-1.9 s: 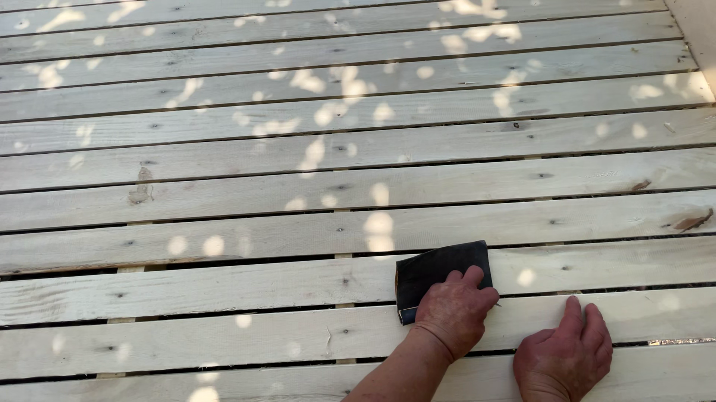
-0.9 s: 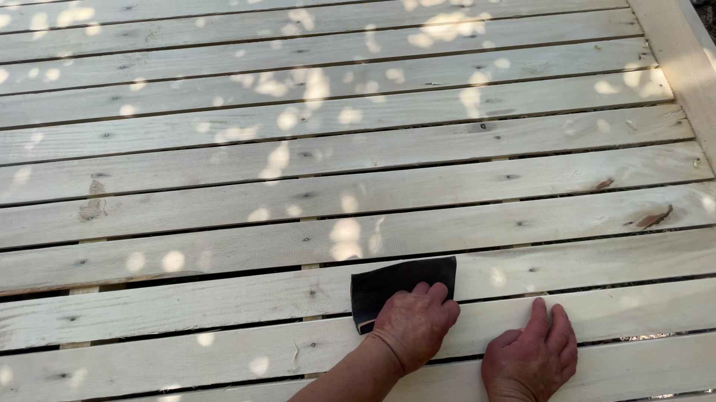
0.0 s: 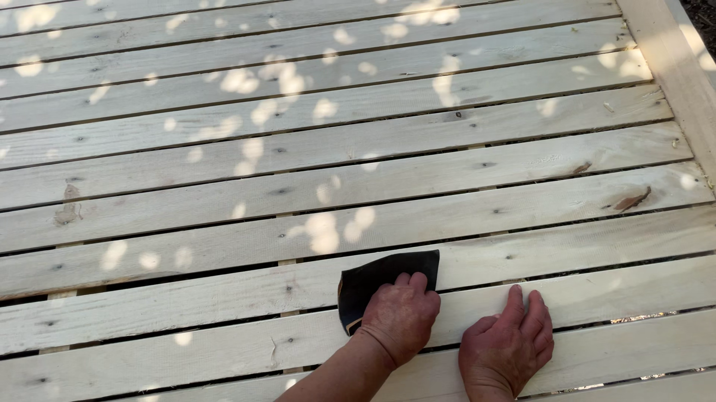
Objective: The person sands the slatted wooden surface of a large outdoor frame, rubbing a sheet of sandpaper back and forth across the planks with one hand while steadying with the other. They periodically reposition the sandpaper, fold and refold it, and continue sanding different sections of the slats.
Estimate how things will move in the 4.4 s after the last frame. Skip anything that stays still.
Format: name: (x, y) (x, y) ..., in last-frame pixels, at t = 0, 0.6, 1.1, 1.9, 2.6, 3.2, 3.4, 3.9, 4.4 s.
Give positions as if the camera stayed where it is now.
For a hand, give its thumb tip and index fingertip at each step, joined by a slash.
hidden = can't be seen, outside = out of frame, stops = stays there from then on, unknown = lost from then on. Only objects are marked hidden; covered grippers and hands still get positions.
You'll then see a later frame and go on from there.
dark sandpaper sheet: (387, 288) (358, 292) (284, 299) (386, 279) (266, 293) (301, 296) (205, 313) (269, 302) (290, 296)
left hand: (421, 315)/(423, 312) (395, 319)/(399, 313) (324, 323)/(338, 315) (414, 304)/(424, 302) (296, 315)/(309, 311) (324, 326)/(329, 322) (238, 337)/(249, 330) (286, 328)/(295, 324) (308, 328)/(317, 321)
right hand: (493, 316)/(518, 289) (492, 314)/(515, 287) (492, 313)/(514, 287) (498, 312)/(519, 283) (465, 300)/(491, 279) (370, 316)/(398, 285) stops

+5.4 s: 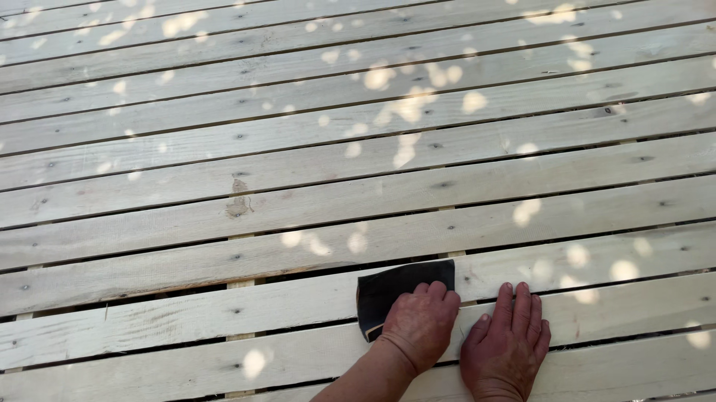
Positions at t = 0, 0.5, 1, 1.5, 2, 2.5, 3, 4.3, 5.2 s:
dark sandpaper sheet: (404, 296) (372, 302) (357, 307) (233, 320) (323, 299) (402, 285) (291, 301) (241, 302) (236, 309)
left hand: (441, 323)/(443, 311) (405, 332)/(412, 324) (394, 332)/(400, 327) (272, 336)/(287, 327) (347, 318)/(362, 314) (419, 311)/(431, 302) (325, 311)/(329, 311) (282, 314)/(286, 314) (262, 324)/(270, 323)
right hand: (484, 314)/(510, 284) (482, 314)/(508, 284) (481, 314)/(507, 283) (485, 312)/(511, 282) (489, 310)/(514, 279) (490, 311)/(515, 280) (486, 309)/(513, 279) (503, 302)/(525, 273) (342, 327)/(375, 298)

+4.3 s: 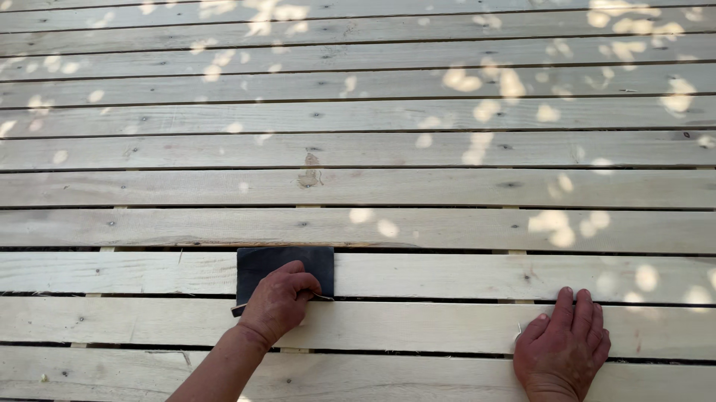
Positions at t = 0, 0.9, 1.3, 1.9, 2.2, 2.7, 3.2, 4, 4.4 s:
dark sandpaper sheet: (284, 276) (278, 282) (219, 284) (229, 282) (300, 285) (216, 282) (286, 279) (184, 276) (247, 275)
left hand: (320, 293)/(324, 294) (300, 300)/(308, 300) (249, 298)/(252, 297) (259, 306)/(266, 302) (314, 307)/(323, 300) (243, 296)/(251, 293) (303, 307)/(312, 301) (214, 295)/(221, 294) (262, 299)/(272, 296)
right hand: (541, 317)/(567, 292) (376, 316)/(412, 293) (392, 320)/(427, 297) (391, 319)/(424, 295) (389, 317)/(423, 293) (391, 314)/(425, 290) (396, 314)/(429, 289) (393, 314)/(427, 290) (411, 310)/(443, 287)

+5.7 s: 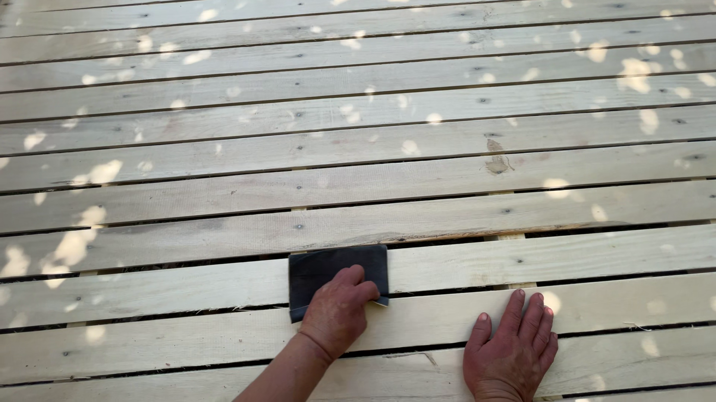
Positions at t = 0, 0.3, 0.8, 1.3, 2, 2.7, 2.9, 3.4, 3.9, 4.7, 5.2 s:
dark sandpaper sheet: (338, 280) (338, 278) (311, 282) (315, 278) (308, 278) (360, 277) (421, 273) (409, 275) (336, 288) (419, 275) (361, 280)
left hand: (363, 301)/(374, 298) (365, 301)/(375, 299) (341, 308)/(352, 305) (340, 301)/(351, 301) (339, 298)/(350, 300) (392, 311)/(401, 305) (456, 310)/(458, 297) (431, 310)/(440, 303) (362, 313)/(371, 308) (446, 308)/(448, 293) (390, 300)/(399, 295)
right hand: (482, 317)/(522, 293) (480, 315)/(521, 292) (478, 316)/(518, 292) (476, 316)/(517, 291) (478, 314)/(519, 289) (472, 316)/(514, 292) (470, 316)/(512, 292) (470, 316)/(511, 292) (465, 317)/(507, 293) (470, 314)/(508, 288) (469, 315)/(501, 289)

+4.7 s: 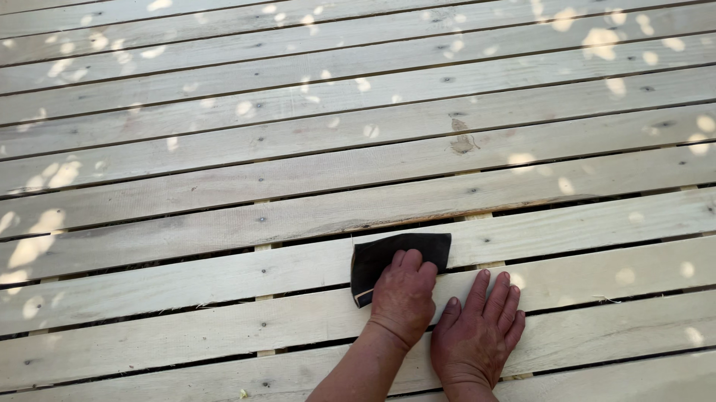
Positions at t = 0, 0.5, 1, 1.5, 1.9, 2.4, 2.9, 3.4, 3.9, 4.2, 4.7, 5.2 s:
dark sandpaper sheet: (398, 264) (340, 272) (421, 254) (426, 275) (382, 305) (396, 296) (400, 294) (435, 285) (435, 289) (394, 295) (373, 299) (377, 299)
left hand: (427, 295)/(428, 280) (370, 290)/(379, 284) (400, 306)/(393, 255) (398, 286)/(403, 277) (358, 326)/(362, 301) (371, 315)/(379, 292) (370, 309)/(385, 285) (401, 300)/(415, 284) (404, 303)/(414, 286) (375, 309)/(388, 284) (353, 310)/(363, 281) (352, 314)/(363, 284)
right hand: (452, 299)/(488, 270) (451, 301)/(482, 272) (437, 279)/(489, 212) (447, 289)/(440, 270) (384, 324)/(370, 292) (412, 316)/(394, 281) (420, 301)/(401, 274) (452, 296)/(436, 265) (451, 303)/(431, 269) (424, 305)/(401, 273) (400, 307)/(380, 276) (397, 310)/(380, 279)

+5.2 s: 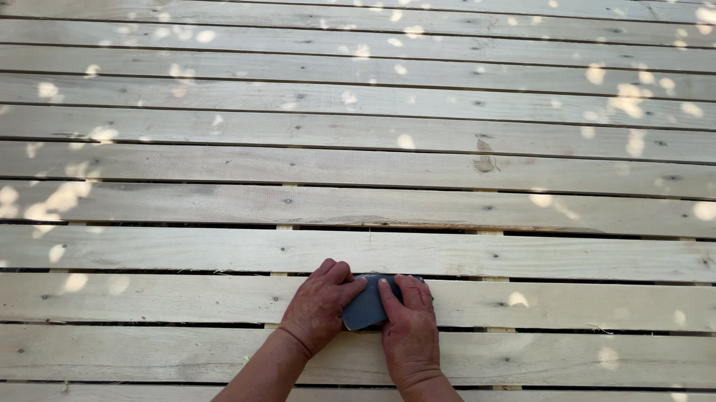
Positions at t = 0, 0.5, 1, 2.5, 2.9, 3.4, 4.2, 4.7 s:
dark sandpaper sheet: (376, 300) (393, 302) (374, 301) (327, 301) (378, 299) (323, 287) (328, 251) (292, 254)
left hand: (350, 311)/(366, 283) (360, 309)/(376, 285) (341, 310)/(355, 286) (302, 312)/(318, 282) (347, 307)/(357, 294) (298, 290)/(312, 268) (349, 286)/(356, 275) (313, 282)/(312, 271)
right hand: (393, 314)/(382, 281) (405, 316)/(393, 282) (387, 316)/(373, 281) (349, 305)/(340, 279) (399, 307)/(386, 281) (350, 290)/(343, 272) (448, 294)/(472, 271) (485, 313)/(509, 291)

